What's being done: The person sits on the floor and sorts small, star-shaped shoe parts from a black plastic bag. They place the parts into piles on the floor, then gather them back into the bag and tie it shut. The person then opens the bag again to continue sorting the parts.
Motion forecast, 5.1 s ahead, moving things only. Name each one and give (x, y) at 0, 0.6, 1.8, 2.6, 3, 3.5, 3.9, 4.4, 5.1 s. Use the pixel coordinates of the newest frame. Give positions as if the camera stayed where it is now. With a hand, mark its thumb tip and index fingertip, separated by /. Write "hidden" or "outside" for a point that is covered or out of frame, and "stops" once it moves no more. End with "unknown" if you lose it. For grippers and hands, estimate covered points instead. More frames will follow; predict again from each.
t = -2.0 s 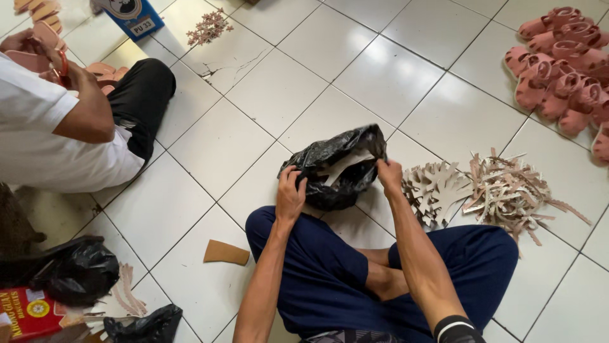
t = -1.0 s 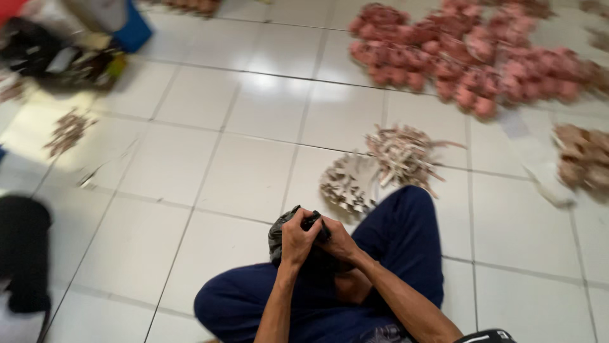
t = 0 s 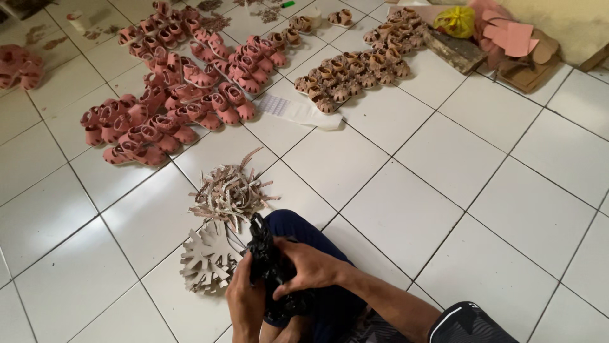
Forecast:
black plastic bag: (274, 269) (265, 271) outside outside outside stops
left hand: (256, 276)/(247, 252) (255, 273)/(239, 253) outside outside outside (223, 312)/(213, 304) (232, 312)/(229, 307) (235, 310)/(235, 307) (231, 308)/(233, 301)
right hand: (275, 294)/(262, 243) (262, 264)/(253, 232) outside outside outside (212, 300)/(213, 305) (225, 301)/(224, 308) (232, 298)/(231, 305) (230, 296)/(230, 300)

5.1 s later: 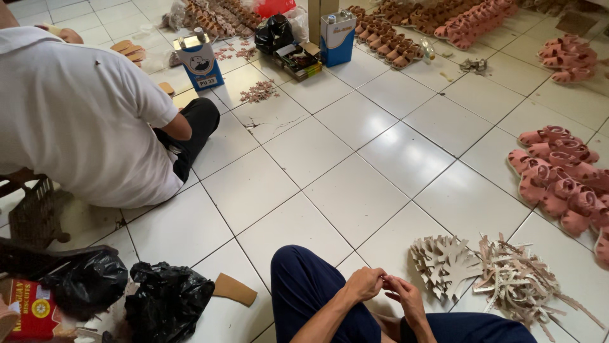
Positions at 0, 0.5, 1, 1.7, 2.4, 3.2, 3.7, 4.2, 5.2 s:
stack of beige branch-shaped shoe cutouts: (443, 265) (443, 265) (443, 265) (443, 265) (443, 265) (443, 265) (443, 265) (443, 265) (407, 241)
left hand: (381, 277)/(385, 278) (382, 277)/(384, 278) (347, 137)/(356, 164) (380, 170)/(376, 186) (384, 279)/(389, 274) (381, 278)/(386, 278) (411, 286)/(415, 287) (373, 266)/(374, 263) (388, 250)/(360, 231)
right hand: (391, 276)/(383, 274) (389, 275)/(380, 275) (382, 274)/(376, 284) (378, 271)/(375, 288) (387, 276)/(377, 280) (435, 289)/(414, 301) outside (400, 292)/(407, 303) (391, 264)/(400, 251)

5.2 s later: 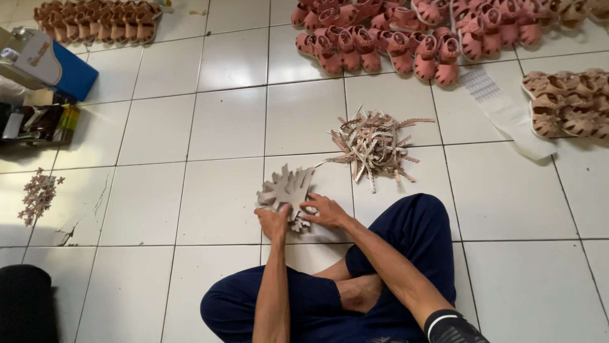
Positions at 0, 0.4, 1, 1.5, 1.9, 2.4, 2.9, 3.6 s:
left hand: (292, 202)/(262, 209) (286, 211)/(261, 220) (293, 206)/(266, 205) (292, 221)/(271, 222) (280, 243)/(271, 240) (294, 241)/(287, 238) (294, 266)/(288, 261) (232, 274)/(223, 268)
right hand: (300, 214)/(299, 195) (329, 174)/(321, 160) (365, 171)/(369, 161) (315, 211)/(315, 193) (320, 212)/(321, 195) (319, 234)/(314, 208) (321, 238)/(314, 216) (283, 219)/(292, 222)

